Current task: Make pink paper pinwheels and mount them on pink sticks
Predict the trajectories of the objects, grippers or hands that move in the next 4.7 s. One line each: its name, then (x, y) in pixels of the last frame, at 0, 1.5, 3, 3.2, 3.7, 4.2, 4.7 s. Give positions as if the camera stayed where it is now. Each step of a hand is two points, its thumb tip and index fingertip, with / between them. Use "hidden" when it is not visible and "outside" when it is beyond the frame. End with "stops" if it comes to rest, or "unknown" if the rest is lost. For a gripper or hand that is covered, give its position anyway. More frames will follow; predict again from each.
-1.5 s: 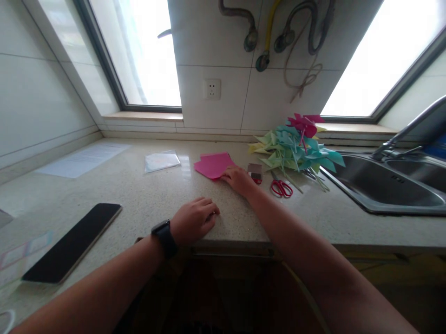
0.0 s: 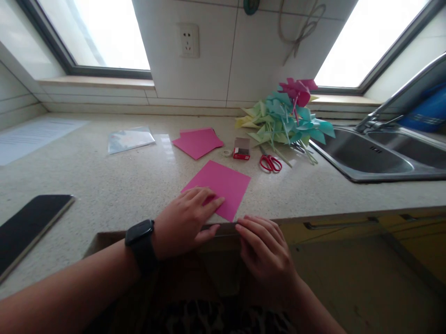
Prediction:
right hand: (246, 240)/(236, 229) (242, 241)/(230, 222) (235, 237)/(226, 222) (234, 235)/(225, 221) (232, 233)/(224, 220) (233, 235)/(225, 220) (232, 233)/(225, 216)

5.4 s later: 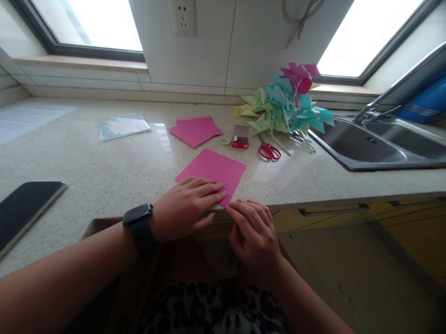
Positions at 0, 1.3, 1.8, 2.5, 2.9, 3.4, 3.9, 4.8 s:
right hand: (236, 223)/(225, 208) (230, 213)/(226, 209) (230, 212)/(224, 207) (229, 213)/(223, 200) (232, 218)/(225, 204) (232, 218)/(224, 201) (231, 217)/(224, 200) (227, 213)/(222, 192)

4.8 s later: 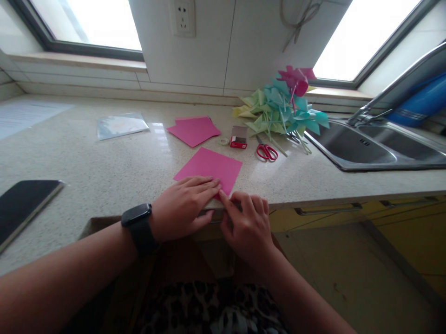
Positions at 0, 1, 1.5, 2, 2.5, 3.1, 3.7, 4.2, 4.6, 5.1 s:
left hand: (212, 212)/(222, 189) (210, 212)/(219, 186) (211, 212)/(217, 183) (210, 210)/(215, 160) (200, 201)/(211, 151) (196, 192)/(210, 152) (205, 199)/(223, 188) stops
right hand: (225, 212)/(220, 191) (224, 216)/(221, 192) (217, 213)/(218, 186) (210, 212)/(215, 179) (200, 211)/(213, 171) (209, 220)/(217, 182) (227, 215)/(222, 200) stops

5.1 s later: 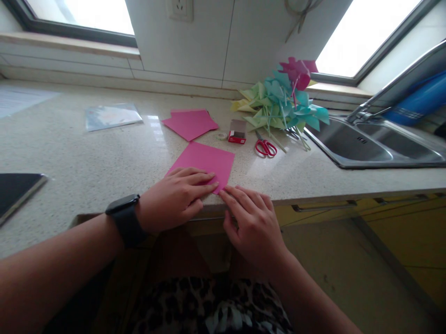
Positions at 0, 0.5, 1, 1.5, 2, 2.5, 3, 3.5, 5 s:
right hand: (227, 210)/(219, 192) (226, 208)/(218, 189) (227, 208)/(218, 192) (227, 207)/(218, 190) (226, 207)/(218, 191) (229, 208)/(220, 197) (229, 209)/(220, 195) (229, 208)/(219, 192) (217, 211)/(215, 177)

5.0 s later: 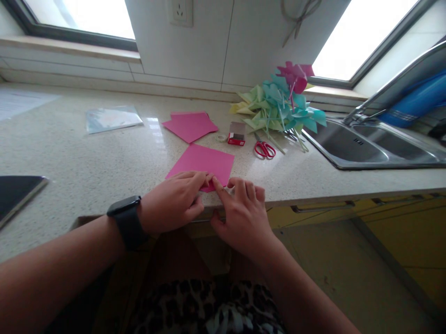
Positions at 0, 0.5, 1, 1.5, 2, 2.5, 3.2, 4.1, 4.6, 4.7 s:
right hand: (217, 212)/(214, 179) (213, 213)/(213, 176) (218, 210)/(217, 182) (217, 215)/(214, 186) (212, 216)/(212, 183) (216, 213)/(215, 186) (224, 212)/(219, 191) (225, 211)/(218, 191) (217, 212)/(215, 183) (216, 211)/(214, 181)

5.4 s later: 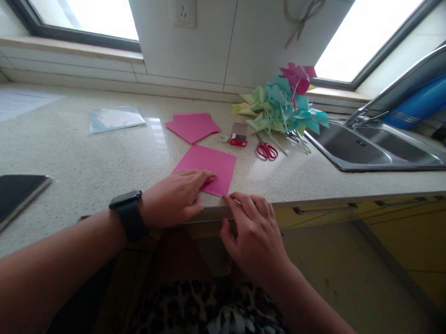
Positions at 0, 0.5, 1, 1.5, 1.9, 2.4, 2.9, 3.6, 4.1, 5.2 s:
left hand: (201, 199)/(216, 180) (201, 199)/(217, 180) (201, 199)/(217, 180) (201, 201)/(216, 181) (201, 200)/(218, 185) (201, 201)/(215, 190) (201, 200)/(215, 187) (201, 198)/(217, 183) stops
right hand: (227, 217)/(224, 196) (228, 217)/(223, 194) (221, 215)/(221, 189) (217, 211)/(217, 182) (215, 213)/(216, 178) (213, 213)/(216, 177) (219, 209)/(217, 180) (225, 208)/(220, 191) (231, 210)/(223, 199) (228, 210)/(221, 194)

